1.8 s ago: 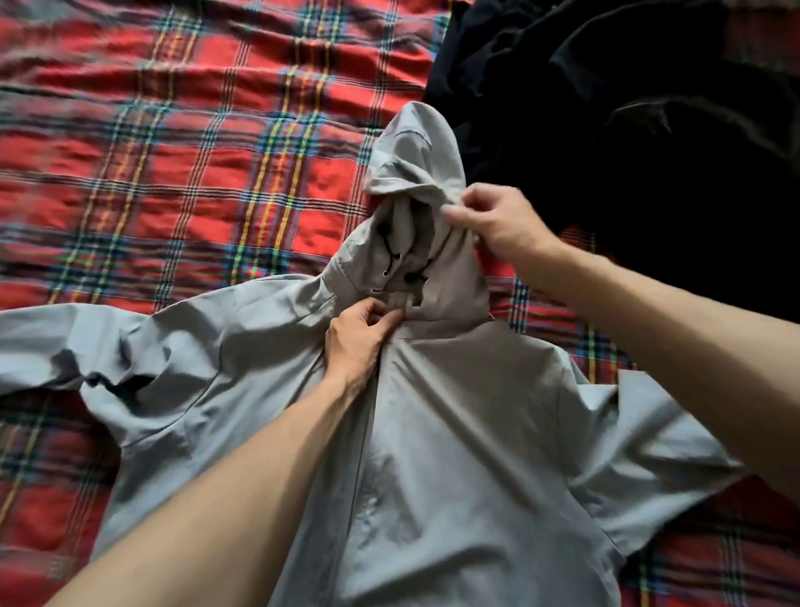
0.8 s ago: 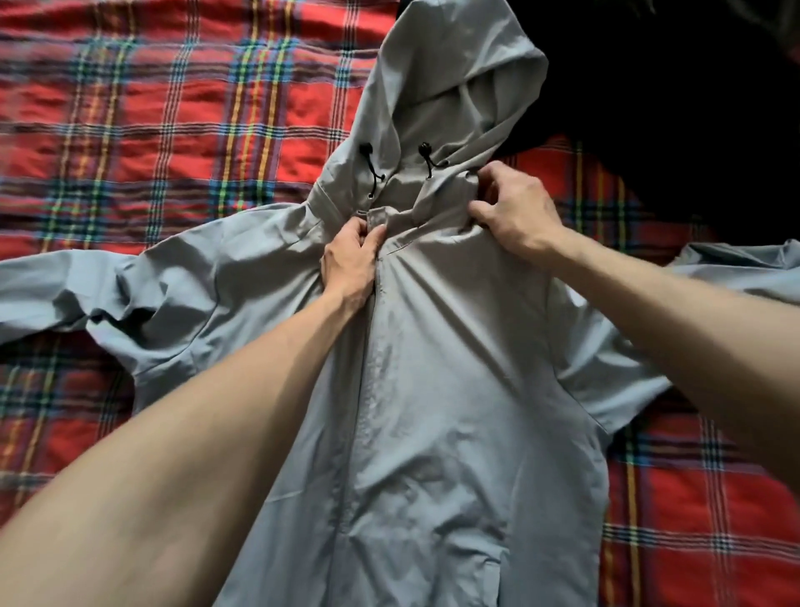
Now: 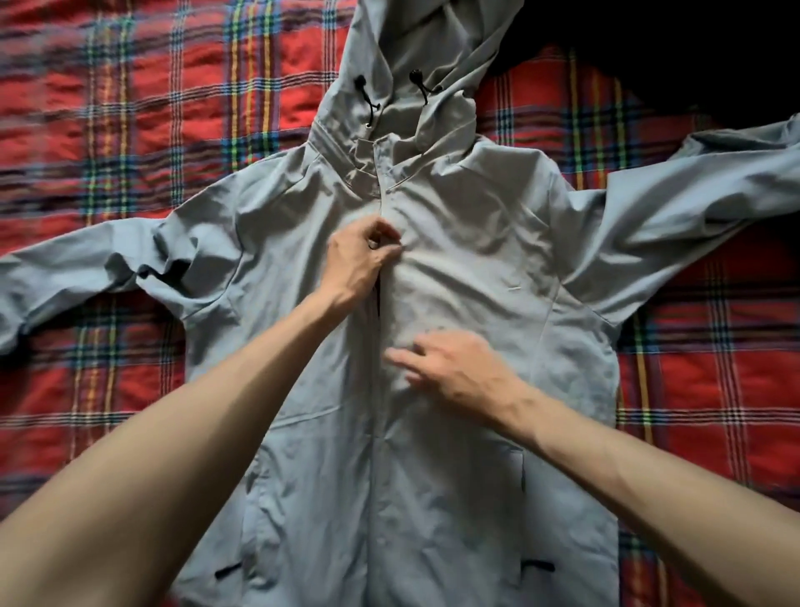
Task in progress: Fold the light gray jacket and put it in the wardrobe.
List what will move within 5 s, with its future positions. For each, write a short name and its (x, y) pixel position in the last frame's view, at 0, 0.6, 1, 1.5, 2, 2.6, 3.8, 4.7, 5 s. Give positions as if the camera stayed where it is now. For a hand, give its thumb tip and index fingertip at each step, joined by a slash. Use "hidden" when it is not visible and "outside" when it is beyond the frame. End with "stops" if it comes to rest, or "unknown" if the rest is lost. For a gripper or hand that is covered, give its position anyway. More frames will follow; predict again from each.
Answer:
light gray hooded jacket: (381, 344) (381, 366) (401, 376) (406, 397) (416, 362) (457, 396) (359, 383) (377, 370) (374, 373)
left hand: (400, 253)/(400, 241) (394, 280)/(375, 235) (450, 366)/(425, 313) (509, 335)/(466, 256) (518, 335)/(472, 251) (501, 269)/(470, 241) (277, 390)/(259, 374) (184, 472)/(189, 479) (200, 475)/(177, 466)
right hand: (408, 367)/(392, 345) (382, 428)/(380, 400) (590, 420)/(604, 411) (650, 326)/(655, 317) outside/(771, 192) (768, 252)/(776, 225) (413, 441)/(411, 438) (591, 317)/(569, 315) (587, 326)/(572, 326)

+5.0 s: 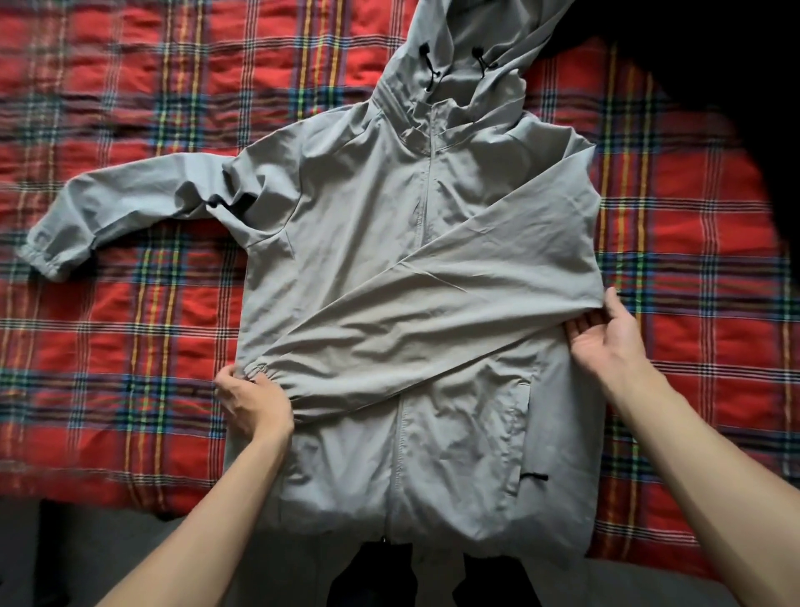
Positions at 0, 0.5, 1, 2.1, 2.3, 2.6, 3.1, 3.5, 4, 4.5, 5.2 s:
light gray hooded jacket: (415, 307) (431, 315) (446, 292) (457, 294) (455, 297) (451, 299) (431, 312) (424, 322) (408, 303) (380, 285) (342, 281)
left hand: (256, 380)/(234, 372) (558, 174)/(539, 173) (598, 159)/(566, 163) (594, 132)/(584, 133) (588, 141)/(578, 115) (505, 261)/(480, 220) (408, 322)/(375, 285) (328, 335)/(299, 313) (195, 195)/(185, 193) (98, 161)/(101, 156) (105, 182)/(101, 178)
right hand: (601, 282)/(588, 282) (591, 305)/(592, 297) (594, 300)/(589, 295) (601, 297)/(589, 294) (595, 311)/(603, 306) (552, 247)/(557, 213) (471, 255)/(475, 207) (420, 307)/(412, 270) (269, 253)/(278, 229) (267, 261)/(275, 221) (115, 212)/(118, 179)

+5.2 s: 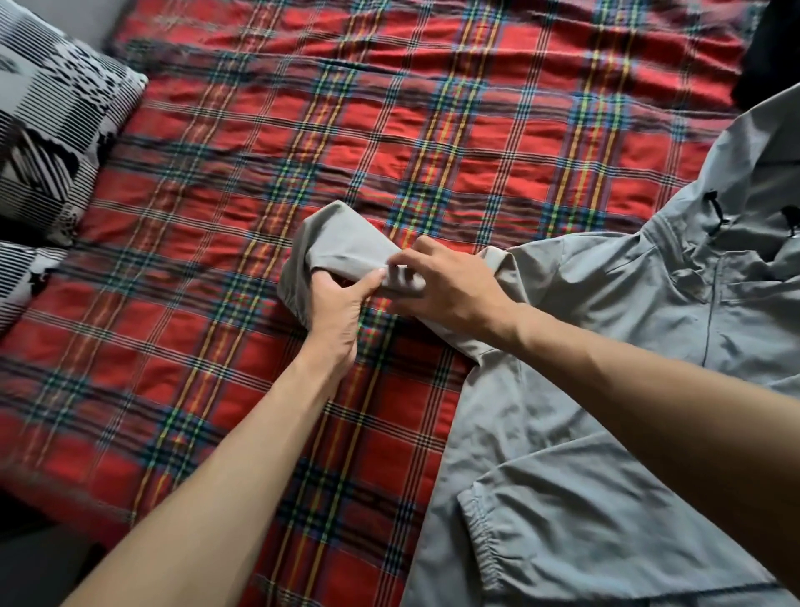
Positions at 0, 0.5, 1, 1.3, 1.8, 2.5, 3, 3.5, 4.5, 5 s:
light gray hooded jacket: (669, 457) (662, 441) (661, 434) (667, 442) (672, 432) (677, 414) (773, 449) (684, 492) (681, 500) (680, 465)
left hand: (386, 270)/(368, 260) (380, 236)/(395, 229) (370, 292)/(385, 276) (393, 283)/(411, 281) (407, 299)/(417, 288) (348, 225)/(354, 202) (578, 192)/(570, 215) (679, 505)/(678, 493) (503, 376)/(526, 348) (473, 368)/(481, 362)
right hand: (385, 301)/(391, 267) (400, 232)/(408, 246) (441, 178)/(441, 193) (424, 256)/(436, 242) (461, 207)/(448, 219) (465, 176)/(465, 178) (676, 207)/(675, 214) outside (624, 339)/(635, 318) (546, 246)/(540, 239)

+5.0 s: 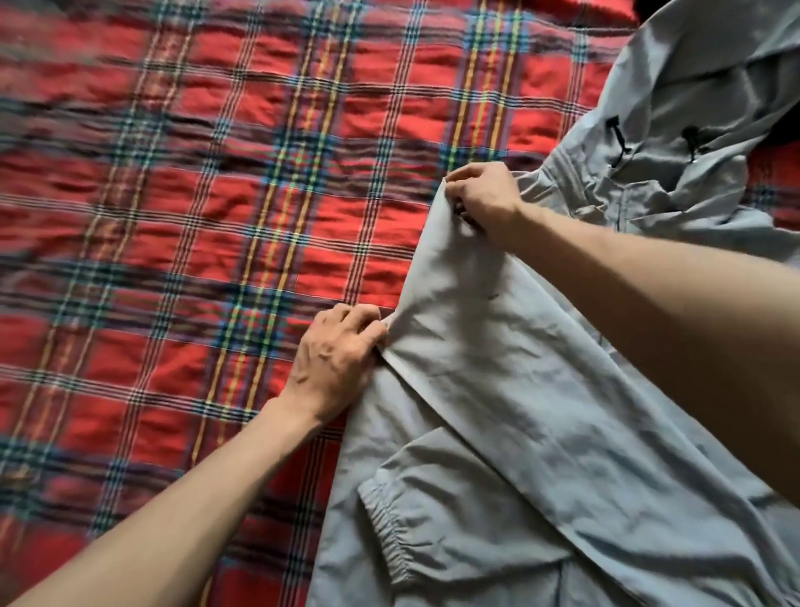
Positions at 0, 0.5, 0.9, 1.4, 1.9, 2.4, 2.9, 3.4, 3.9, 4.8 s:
light gray hooded jacket: (588, 419) (586, 428) (582, 437) (597, 446) (587, 445) (575, 440) (583, 382) (589, 348) (612, 322) (626, 314)
left hand: (371, 342)/(379, 333) (461, 310)/(442, 260) (586, 437)/(584, 377) (577, 433)/(582, 378) (586, 439)/(585, 380) (489, 257)/(454, 204) (629, 262)/(591, 186) (618, 225)/(566, 159) (630, 211)/(563, 159) (632, 72)/(678, 5)
right hand: (445, 193)/(439, 187) (567, 478)/(585, 426) (753, 554)/(780, 549) (757, 605)/(788, 590) (651, 526)/(695, 481) (609, 382)/(636, 338) (622, 271)/(645, 228) (696, 190)/(707, 162) outside (799, 135)/(779, 97)

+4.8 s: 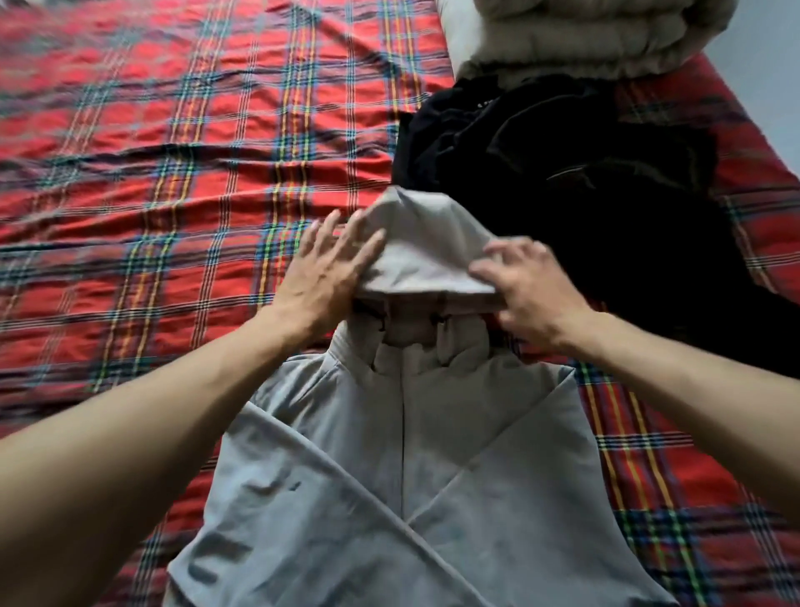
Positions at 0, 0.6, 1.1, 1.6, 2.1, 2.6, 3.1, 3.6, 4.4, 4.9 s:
light gray hooded jacket: (406, 488) (404, 501) outside outside outside outside outside outside outside outside
left hand: (361, 275)/(375, 226) (364, 229)/(358, 230) (275, 529)/(283, 526) (307, 516)/(278, 521) (316, 537)/(296, 552) outside/(308, 593) outside outside outside (240, 438)/(230, 453)
right hand: (492, 303)/(476, 271) (475, 210)/(480, 225) (547, 547)/(527, 539) (507, 509)/(538, 508) (500, 525)/(506, 546) outside/(517, 594) outside outside outside (571, 451)/(564, 451)

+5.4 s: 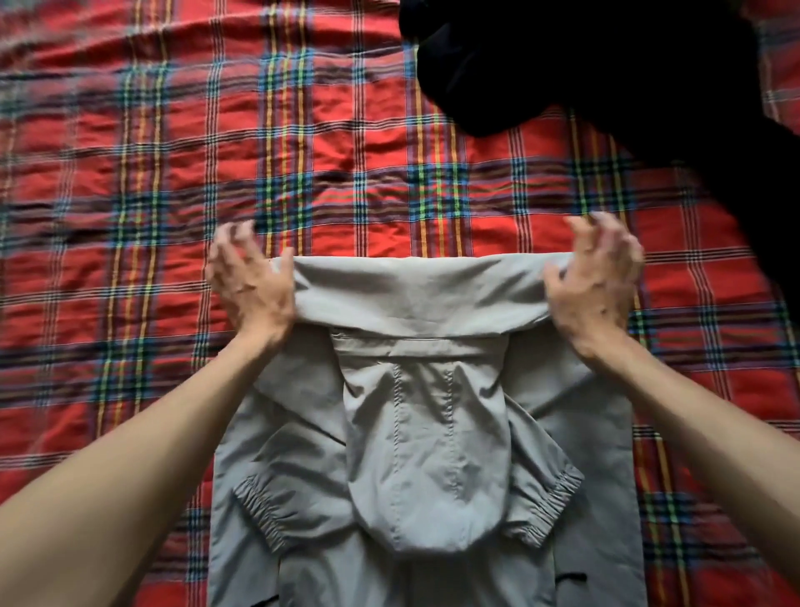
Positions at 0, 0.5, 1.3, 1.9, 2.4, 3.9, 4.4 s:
light gray hooded jacket: (425, 444) (424, 437) (410, 371) (414, 410) (414, 414) (414, 426) (414, 426)
left hand: (286, 245)/(244, 223) (322, 294)/(290, 258) (184, 163)/(189, 164) (194, 470)/(204, 448) (211, 495)/(188, 476) (378, 439)/(344, 384) (308, 512)/(273, 454)
right hand: (549, 258)/(572, 222) (532, 295)/(562, 257) (598, 154)/(600, 162) (601, 454)/(599, 431) (584, 480)/(607, 457) (446, 444)/(458, 395) (550, 490)/(571, 441)

